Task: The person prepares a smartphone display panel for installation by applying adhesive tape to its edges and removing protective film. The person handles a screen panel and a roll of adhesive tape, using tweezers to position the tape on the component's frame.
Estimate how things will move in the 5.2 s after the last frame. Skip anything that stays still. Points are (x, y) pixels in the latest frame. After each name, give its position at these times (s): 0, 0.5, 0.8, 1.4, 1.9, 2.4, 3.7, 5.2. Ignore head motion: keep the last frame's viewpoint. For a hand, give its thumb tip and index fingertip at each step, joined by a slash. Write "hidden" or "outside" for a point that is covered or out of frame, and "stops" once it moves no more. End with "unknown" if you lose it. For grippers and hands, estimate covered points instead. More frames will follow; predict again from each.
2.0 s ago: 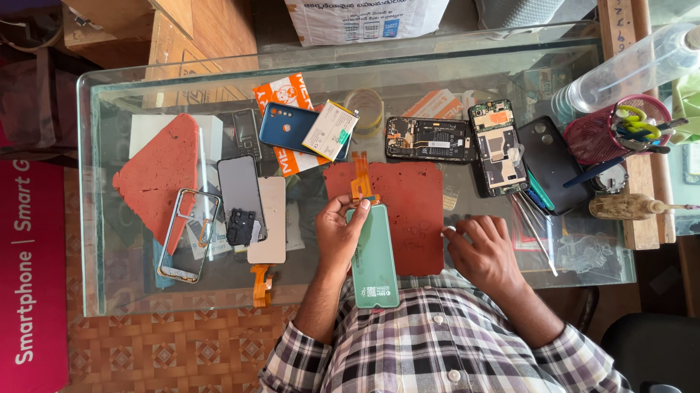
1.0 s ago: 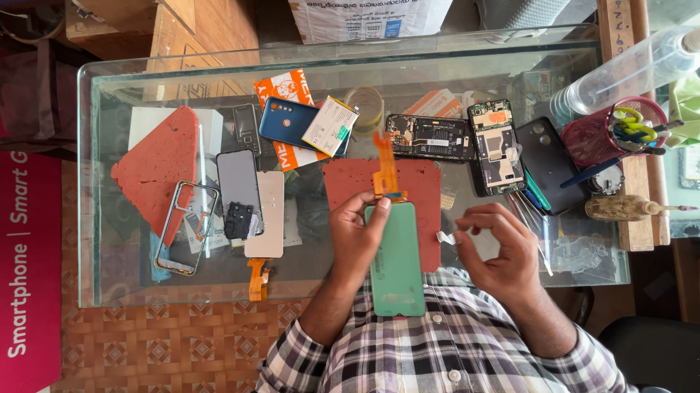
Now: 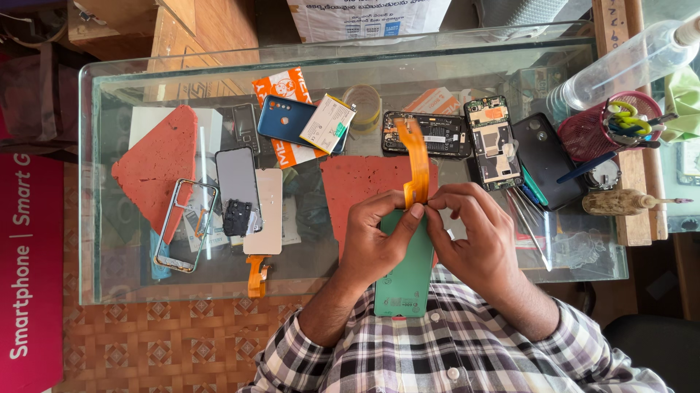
green-backed display panel with orange flex cable: (405, 262) (405, 260) (404, 261) (414, 259) (416, 258) (416, 258) (419, 266) (420, 266)
left hand: (422, 207)/(422, 212) (418, 204)/(420, 207) (419, 203)/(420, 206) (420, 199)/(424, 201) (422, 198)/(427, 197) (423, 197)/(427, 198) (406, 205)/(439, 209) (421, 217)/(435, 211)
right hand: (429, 210)/(438, 201) (426, 205)/(434, 197) (427, 206)/(434, 200) (430, 205)/(440, 190) (433, 203)/(439, 193) (433, 204)/(438, 198) (438, 228)/(434, 217) (447, 247)/(436, 239)

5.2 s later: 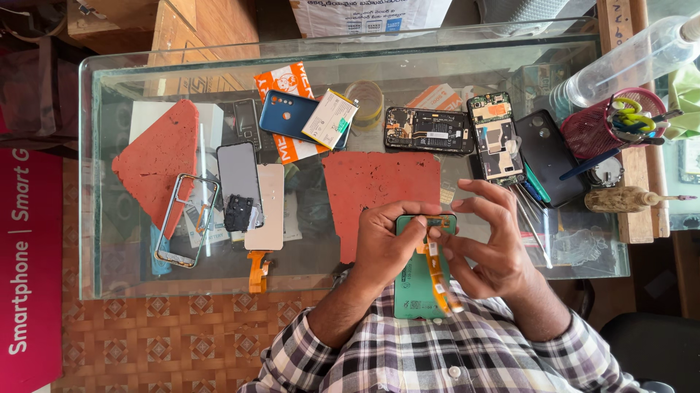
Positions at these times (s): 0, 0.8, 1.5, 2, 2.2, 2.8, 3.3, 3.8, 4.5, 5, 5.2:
green-backed display panel with orange flex cable: (423, 266) (416, 257) (393, 257) (395, 258) (408, 255) (427, 253) (424, 253) (419, 248) (426, 259) stops
small white adhesive tape strip: hidden (449, 234) (449, 234) (457, 237) (475, 246) (466, 242) (463, 235) (460, 229) (459, 221) (463, 210) (482, 208)
left hand: (424, 218)/(439, 211) (418, 212)/(409, 188) (391, 207)/(387, 191) (401, 213)/(404, 205) (423, 222)/(432, 216) (460, 244)/(464, 231) (460, 253)/(465, 240) (446, 227)/(441, 222) (436, 218)/(440, 221) (428, 217)/(443, 202) (434, 223)/(432, 179)
right hand: (450, 248)/(439, 239) (471, 222)/(474, 185) (457, 243)/(450, 229) (462, 241)/(466, 234) (479, 253)/(475, 249) (473, 252)/(472, 225) (471, 247)/(472, 210) (475, 240)/(488, 208) (481, 228)/(478, 226) (480, 222)/(477, 216) (492, 218)/(501, 212)

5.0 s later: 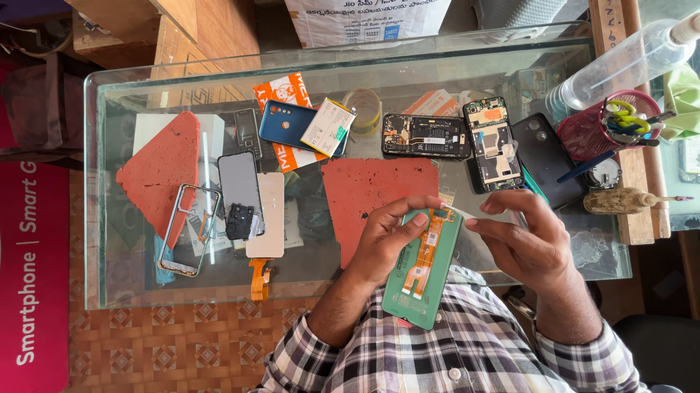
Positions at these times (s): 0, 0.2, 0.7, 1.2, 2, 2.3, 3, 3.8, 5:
green-backed display panel with orange flex cable: (423, 265) (423, 264) (442, 265) (443, 269) (444, 271) (445, 271) stops
small white adhesive tape strip: (458, 212) (476, 209) (457, 203) (446, 211) (456, 218) (455, 214) (458, 213) (463, 213) (467, 211)
left hand: (424, 220)/(439, 205) (430, 226)/(428, 183) (442, 226)/(451, 202) (425, 227)/(440, 210) (439, 221)/(442, 217) (439, 219)/(442, 219) (437, 217)/(441, 217) stops
right hand: (476, 224)/(472, 218) (487, 219)/(495, 214) (480, 191)/(484, 193) (467, 201)/(475, 209) (478, 213)/(476, 214) (479, 217)/(477, 220) (481, 215)/(479, 217) (491, 215)/(493, 220) (492, 214)/(487, 213)

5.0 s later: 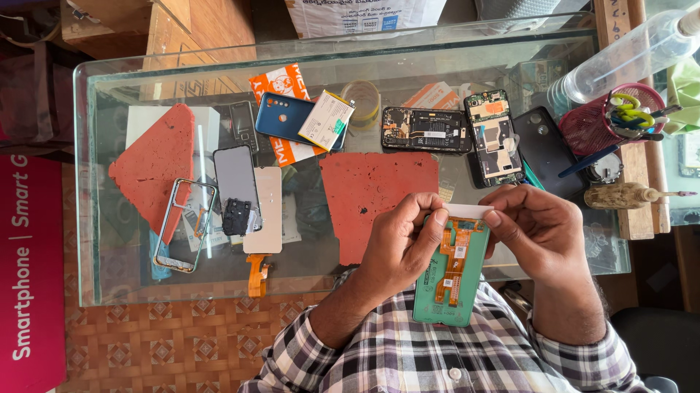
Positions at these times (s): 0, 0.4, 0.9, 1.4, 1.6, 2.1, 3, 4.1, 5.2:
small white adhesive tape strip: (468, 211) (468, 211) (465, 209) (466, 211) (467, 212) (465, 213) (466, 214) (459, 223) (458, 234)
left hand: (442, 215)/(444, 212) (441, 215)/(444, 212) (439, 214)/(444, 213) (448, 216)/(449, 212) (447, 219)/(449, 215) (445, 218)/(450, 215) (450, 221)/(453, 214) (429, 235)/(454, 212) (456, 242)/(457, 224)
right hand: (494, 214)/(489, 212) (493, 216)/(489, 212) (489, 216)/(485, 216) (490, 213)/(487, 213) (491, 214)/(487, 214) (488, 217)/(486, 217) (513, 225)/(490, 203) (477, 231)/(472, 223) (496, 273)/(484, 251)

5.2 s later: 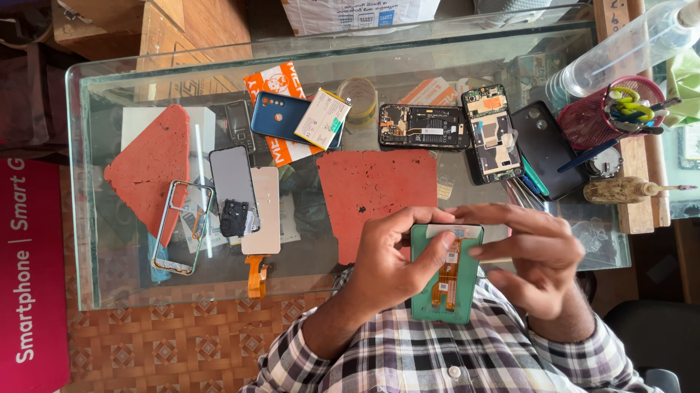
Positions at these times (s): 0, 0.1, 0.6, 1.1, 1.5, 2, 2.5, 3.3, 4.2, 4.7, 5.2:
green-backed display panel with orange flex cable: (444, 273) (445, 271) (450, 270) (451, 271) (450, 273) (451, 272) (452, 271) (441, 264) (445, 266) (440, 266) (427, 248)
small white adhesive tape strip: (453, 231) (454, 235) (477, 256) (473, 258) (469, 259) hidden hidden (451, 250) (458, 251) (451, 257) hidden
left hand: (451, 239)/(452, 221) (451, 245)/(450, 226) (457, 265)/(458, 252) (455, 270)/(457, 262) (450, 265)/(451, 254) (448, 266)/(454, 253) (453, 271)/(458, 259) (442, 262)/(430, 240) (440, 267)/(432, 238) (453, 269)/(432, 244) (453, 263)/(450, 266)
right hand: (492, 270)/(479, 248) (514, 258)/(515, 218) (470, 266)/(480, 248) (481, 272)/(484, 268) (513, 253)/(495, 240) (485, 245)/(497, 245) (494, 252)/(501, 256) (474, 252)/(486, 232) (458, 260)/(472, 247) (481, 242)/(488, 237) (483, 256)/(477, 248)

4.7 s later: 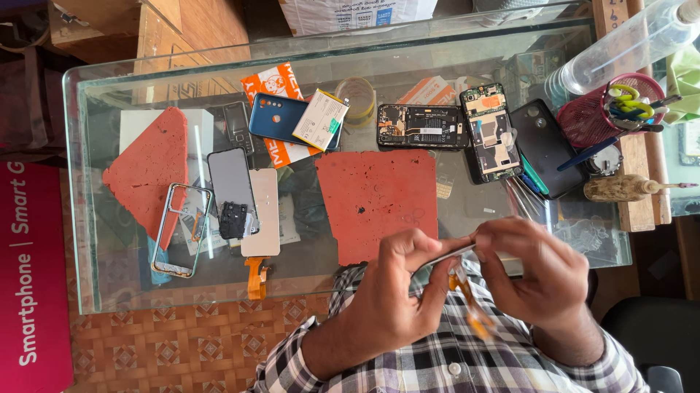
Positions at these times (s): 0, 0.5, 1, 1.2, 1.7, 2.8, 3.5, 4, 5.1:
green-backed display panel with orange flex cable: (440, 264) (427, 246) (415, 239) (417, 240) (434, 250) (440, 281) (443, 280) (449, 257) (415, 228)
small white adhesive tape strip: (451, 255) hidden hidden hidden hidden (451, 250) (455, 243) (469, 211) (451, 198)
left hand: (453, 267)/(431, 243) (453, 262)/(450, 264) (453, 258)/(449, 257) (451, 257)/(451, 258) (455, 268)/(448, 263) (437, 257)/(412, 229) (438, 246)/(420, 224) (428, 235)/(429, 209) (395, 234)/(399, 226)
right hand: (480, 240)/(487, 235) (482, 254)/(476, 246) (470, 283)/(466, 271) (480, 275)/(469, 261) (511, 255)/(492, 244) (478, 252)/(489, 239) (469, 250)/(481, 236) (485, 212)/(480, 214) (471, 229)/(460, 202)

